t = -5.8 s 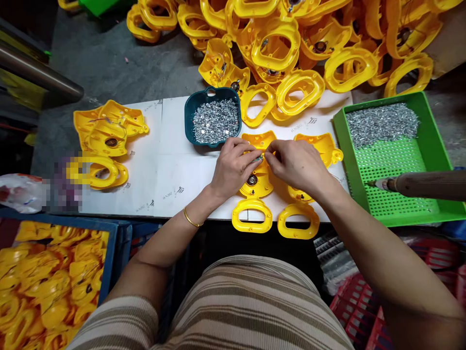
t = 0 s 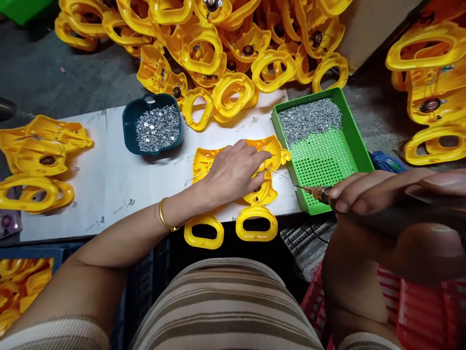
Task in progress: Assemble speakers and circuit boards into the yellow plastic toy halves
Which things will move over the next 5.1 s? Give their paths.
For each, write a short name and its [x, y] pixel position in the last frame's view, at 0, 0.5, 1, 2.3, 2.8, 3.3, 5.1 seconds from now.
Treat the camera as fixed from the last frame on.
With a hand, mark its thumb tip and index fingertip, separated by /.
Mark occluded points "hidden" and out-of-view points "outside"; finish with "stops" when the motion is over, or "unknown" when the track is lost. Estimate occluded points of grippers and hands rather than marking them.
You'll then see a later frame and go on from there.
electric screwdriver: hidden hidden outside [425, 138] [406, 135] [384, 131] [362, 120]
left hand: [260, 170]/[266, 158] [253, 168]/[257, 171] [257, 171]/[258, 174] [268, 162]/[264, 165] stops

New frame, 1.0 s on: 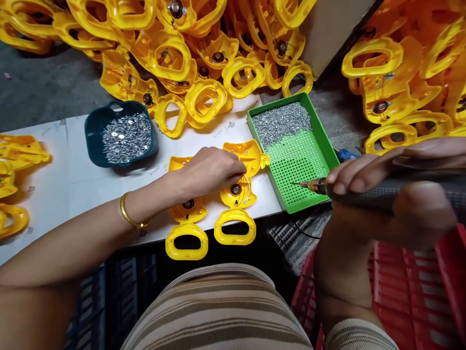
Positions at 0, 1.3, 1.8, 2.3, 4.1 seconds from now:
electric screwdriver: [400, 193] [366, 137] [349, 135] [328, 133] [312, 122]
left hand: [235, 173]/[237, 176] [244, 164]/[242, 167] stops
right hand: [402, 180]/[404, 151] [357, 113]/[348, 106] unknown

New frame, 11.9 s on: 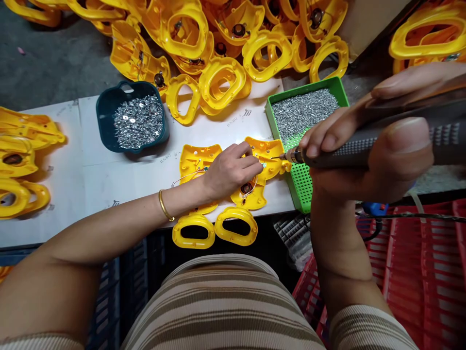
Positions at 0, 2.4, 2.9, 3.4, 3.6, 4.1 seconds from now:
electric screwdriver: hidden hidden hidden hidden [431, 227] [389, 225]
yellow plastic toy half: [197, 197] [197, 197] [197, 197] [197, 197] [197, 197] [209, 185]
yellow plastic toy half: [250, 190] [252, 189] [251, 190] [244, 191] [240, 191] [247, 187]
small wired circuit board: [264, 164] hidden hidden hidden [232, 173] [232, 173]
left hand: [259, 163]/[251, 171] [258, 158]/[256, 165] [256, 158]/[260, 162] unknown

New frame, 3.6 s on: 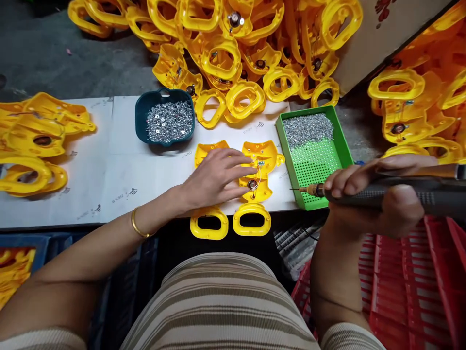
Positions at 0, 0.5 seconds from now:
electric screwdriver: [393, 193] [372, 192]
yellow plastic toy half: [210, 191] [225, 182]
right hand: [388, 187]/[385, 165] [347, 184]/[347, 166]

